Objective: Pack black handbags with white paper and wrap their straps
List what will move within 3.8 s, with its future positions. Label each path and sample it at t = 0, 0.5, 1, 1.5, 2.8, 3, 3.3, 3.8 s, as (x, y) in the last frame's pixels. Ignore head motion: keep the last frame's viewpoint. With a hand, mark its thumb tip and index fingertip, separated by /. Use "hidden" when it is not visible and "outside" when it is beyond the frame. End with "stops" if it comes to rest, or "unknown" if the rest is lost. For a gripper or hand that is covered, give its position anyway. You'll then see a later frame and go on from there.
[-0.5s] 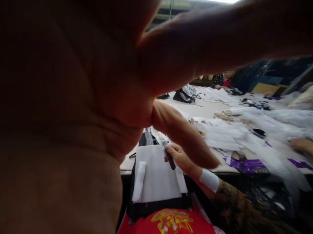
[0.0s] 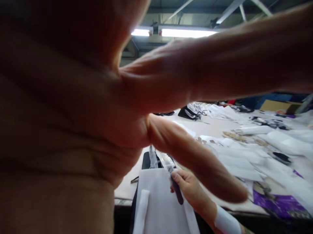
black bag strap in clear plastic sleeve: (172, 175) (168, 167) (159, 179) (167, 172) (161, 162) (162, 161) (160, 164) (158, 168)
right hand: (168, 177)/(172, 188) (171, 169)/(169, 180) (169, 224)/outside (192, 218)/outside (167, 183)/(168, 190) (168, 185)/(167, 189) (165, 186)/(165, 191) (158, 182)/(163, 193)

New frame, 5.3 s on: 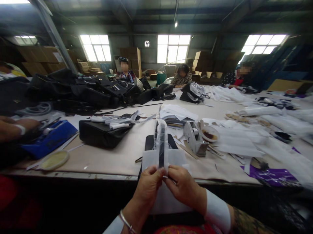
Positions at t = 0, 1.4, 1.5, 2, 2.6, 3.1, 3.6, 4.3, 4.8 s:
black bag strap in clear plastic sleeve: (162, 153) (160, 154) (161, 153) (165, 158) (166, 158) (166, 162) (156, 159) (154, 155) (155, 156)
left hand: (166, 169)/(164, 173) (163, 167)/(159, 174) (164, 166)/(160, 172) (167, 174)/(166, 179) (164, 169)/(165, 175) (167, 174)/(167, 184) (161, 169)/(162, 174) (156, 157)/(155, 164) (158, 163)/(160, 171)
right hand: (165, 177)/(169, 183) (167, 176)/(167, 182) (167, 176)/(167, 182) (165, 174)/(168, 178) (167, 174)/(169, 179) (163, 178)/(168, 183) (161, 165)/(166, 174) (158, 169)/(159, 174) (153, 157)/(159, 161)

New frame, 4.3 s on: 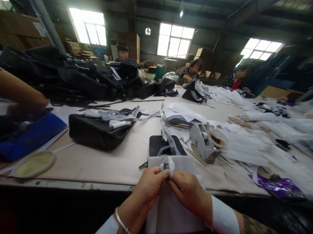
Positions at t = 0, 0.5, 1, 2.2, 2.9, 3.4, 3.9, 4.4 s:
black bag strap in clear plastic sleeve: (166, 164) (167, 165) (171, 166) (171, 173) (171, 177) (171, 174) stops
white foam roll: hidden hidden (157, 212) (164, 220) (166, 212) (165, 206) (165, 206) (164, 204)
left hand: (173, 169)/(169, 176) (171, 174)/(173, 183) (161, 161)/(164, 156) (168, 216)/(163, 220) (166, 205)/(165, 209) (164, 200)/(162, 206) (165, 203)/(167, 206) (166, 198)/(167, 205)
right hand: (171, 181)/(172, 187) (166, 167)/(172, 171) (173, 165)/(180, 168) (172, 175)/(177, 178) (169, 194)/(169, 201) (170, 201)/(167, 206) (169, 201)/(174, 213) (165, 200)/(172, 212)

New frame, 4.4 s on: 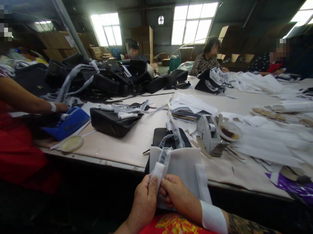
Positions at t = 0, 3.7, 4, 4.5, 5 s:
long brown strip: hidden (182, 177) (174, 208) (207, 188) (222, 198)
left hand: (157, 175)/(160, 182) (164, 174)/(164, 178) (157, 174)/(161, 179) stops
right hand: (156, 176)/(163, 188) (195, 206)/(181, 188) (177, 216)/(186, 231) (195, 149)/(196, 151) (205, 167)/(199, 168)

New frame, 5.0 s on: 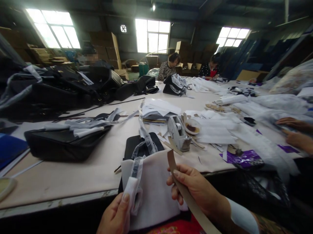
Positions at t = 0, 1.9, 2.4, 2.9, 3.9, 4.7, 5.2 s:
long brown strip: (188, 196) hidden (151, 224) (149, 227) (151, 228) (146, 211) hidden
right hand: (172, 171)/(169, 172) (140, 205)/(149, 206) (131, 213)/(127, 212) (129, 204)/(127, 201) (129, 205)/(129, 203) (140, 209)/(137, 216) (145, 209)/(137, 203)

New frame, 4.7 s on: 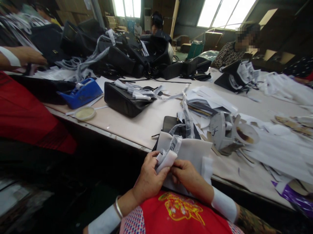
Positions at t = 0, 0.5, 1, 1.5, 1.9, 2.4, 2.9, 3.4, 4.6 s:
black bag strap in clear plastic sleeve: (175, 146) (174, 145) (170, 146) (162, 158) (159, 160) stops
white foam roll: (166, 162) (165, 160) (163, 162) (160, 168) stops
right hand: (171, 171)/(166, 174) (174, 174)/(167, 166) (169, 166)/(167, 170) (161, 159)/(159, 163) (161, 162)/(162, 167) (165, 161)/(161, 165) (163, 159)/(164, 162) (164, 162)/(159, 156) (163, 161)/(165, 162)

